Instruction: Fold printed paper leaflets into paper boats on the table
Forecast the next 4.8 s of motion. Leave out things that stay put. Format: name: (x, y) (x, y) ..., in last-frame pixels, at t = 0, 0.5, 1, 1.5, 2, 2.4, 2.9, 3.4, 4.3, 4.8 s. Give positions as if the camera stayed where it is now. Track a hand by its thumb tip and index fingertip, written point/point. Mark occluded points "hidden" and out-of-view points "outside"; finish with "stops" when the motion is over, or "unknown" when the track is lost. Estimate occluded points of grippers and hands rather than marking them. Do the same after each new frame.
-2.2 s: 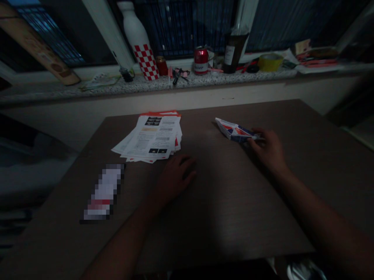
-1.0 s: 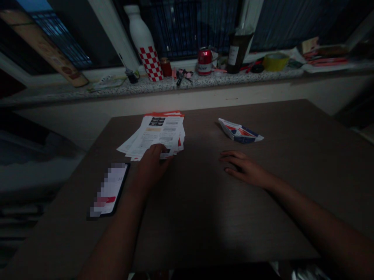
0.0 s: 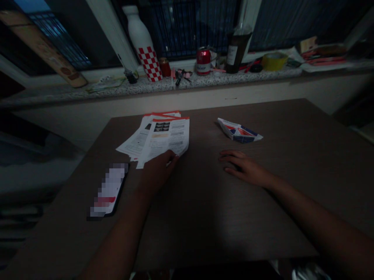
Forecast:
printed leaflet with a grid of dark photos: (167, 140) (187, 147) (195, 153) (197, 156) (200, 152) (201, 152) (201, 152) (200, 153) (202, 158) (202, 169)
printed leaflet with one dark corner photo: hidden hidden (202, 186) (201, 188) (199, 182) (198, 183) (195, 183) (192, 185) (185, 189) (169, 172)
left hand: (177, 158)/(174, 160) (198, 170)/(195, 173) (200, 172)/(195, 177) (179, 181)/(173, 162) (166, 175)/(166, 166) (163, 171)/(164, 165) (163, 172)/(164, 166) (160, 174)/(163, 167) (158, 171)/(159, 168) (156, 171)/(160, 167)
right hand: (226, 170)/(219, 162) (225, 169)/(217, 159) (219, 173)/(211, 162) (219, 167)/(216, 168) (220, 164)/(217, 165) (220, 167)/(218, 168) (223, 167)/(218, 167) (223, 173)/(215, 171) (229, 174)/(219, 172) (233, 180)/(222, 179)

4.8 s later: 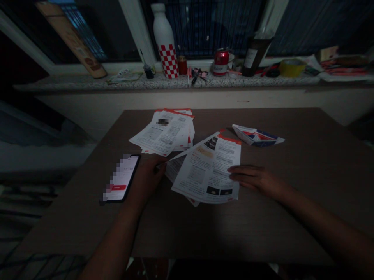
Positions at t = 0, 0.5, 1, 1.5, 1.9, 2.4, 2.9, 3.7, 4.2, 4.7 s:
printed leaflet with a grid of dark photos: (210, 167) (215, 170) (215, 171) (221, 172) (225, 174) (233, 177) (238, 183) (243, 188) (241, 184) (224, 179)
printed leaflet with one dark corner photo: (177, 167) (183, 165) (185, 163) (184, 165) (183, 160) (184, 157) (184, 153) (181, 148) (177, 140) (171, 135)
left hand: (165, 165)/(168, 161) (181, 160)/(185, 150) (176, 160)/(188, 149) (171, 156)/(180, 146) (164, 153)/(172, 143) (162, 153)/(168, 143) (160, 152)/(165, 142) (157, 150)/(162, 141) (157, 143)/(152, 132) (175, 153)/(175, 140)
right hand: (239, 181)/(229, 179) (243, 185)/(231, 181) (240, 192)/(228, 180) (243, 191)/(231, 179) (243, 189)/(232, 178) (250, 190)/(238, 181) (257, 196)/(245, 186) (264, 199)/(251, 189) (260, 197)/(247, 187) (242, 192)/(231, 181)

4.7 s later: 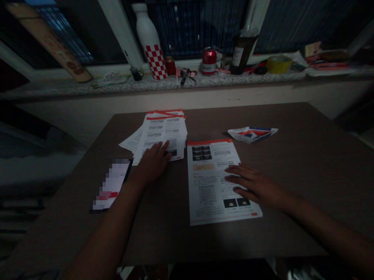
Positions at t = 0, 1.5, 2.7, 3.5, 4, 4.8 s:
printed leaflet with a grid of dark photos: (219, 179) (211, 161) (210, 159) (215, 166) (215, 172) (215, 176)
left hand: (169, 155)/(168, 143) (186, 156)/(188, 145) (197, 194)/(206, 171) (197, 167)/(201, 162) (196, 170)/(200, 160) (195, 168)/(198, 158)
right hand: (237, 190)/(225, 180) (226, 177)/(218, 164) (238, 176)/(229, 173) (234, 163)/(230, 160) (232, 163)/(230, 161) (231, 162)/(229, 159)

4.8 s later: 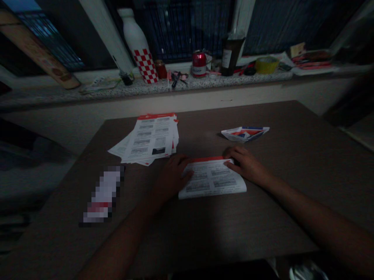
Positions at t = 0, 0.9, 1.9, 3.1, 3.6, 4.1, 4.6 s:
left hand: (191, 171)/(193, 161) (190, 169)/(194, 163) (189, 168)/(191, 161) (189, 169)/(190, 163) (189, 168)/(189, 162) (188, 166)/(190, 162) (186, 164)/(188, 159)

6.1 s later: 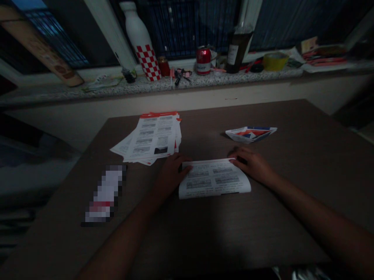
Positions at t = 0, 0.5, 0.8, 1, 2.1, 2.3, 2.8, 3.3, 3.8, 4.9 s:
left hand: (189, 166)/(192, 162) (189, 166)/(192, 163) (189, 167)/(192, 163) (189, 166)/(192, 163) (189, 166)/(191, 162) (188, 166)/(191, 163) (189, 167)/(191, 163) (189, 167)/(192, 163) (191, 169)/(198, 169) (207, 182)/(210, 171)

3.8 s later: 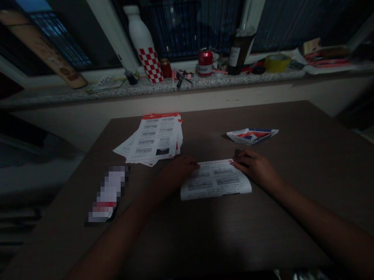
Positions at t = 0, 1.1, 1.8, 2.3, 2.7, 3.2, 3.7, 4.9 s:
left hand: (192, 170)/(199, 170) (208, 183)/(211, 172) (210, 184)/(212, 171) (209, 185)/(210, 170) (209, 187)/(210, 170) (208, 189)/(209, 171) (213, 195)/(209, 170) (207, 184)/(202, 173)
right hand: (234, 164)/(231, 163) (236, 160)/(233, 163) (226, 172)/(218, 158) (214, 187)/(212, 166) (213, 189)/(212, 166) (214, 191)/(212, 165) unknown

